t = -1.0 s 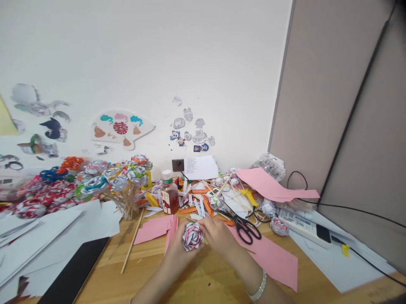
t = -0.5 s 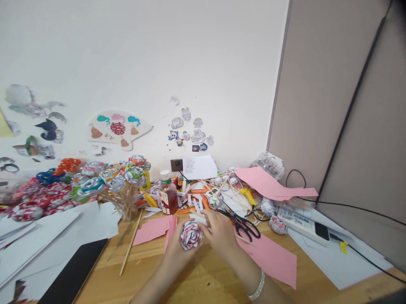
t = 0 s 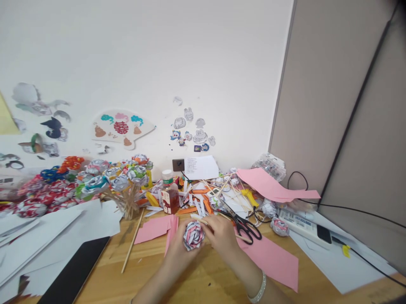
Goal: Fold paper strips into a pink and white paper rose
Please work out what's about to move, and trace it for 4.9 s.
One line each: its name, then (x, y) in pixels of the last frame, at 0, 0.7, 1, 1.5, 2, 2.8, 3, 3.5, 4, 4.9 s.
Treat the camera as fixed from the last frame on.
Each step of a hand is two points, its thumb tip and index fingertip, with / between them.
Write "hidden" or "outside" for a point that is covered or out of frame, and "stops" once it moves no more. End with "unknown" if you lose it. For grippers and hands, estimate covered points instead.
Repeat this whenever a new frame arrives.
left hand: (201, 240)/(197, 223) (201, 238)/(192, 218) (202, 237)/(192, 216) (203, 243)/(196, 219) (200, 235)/(191, 222) stops

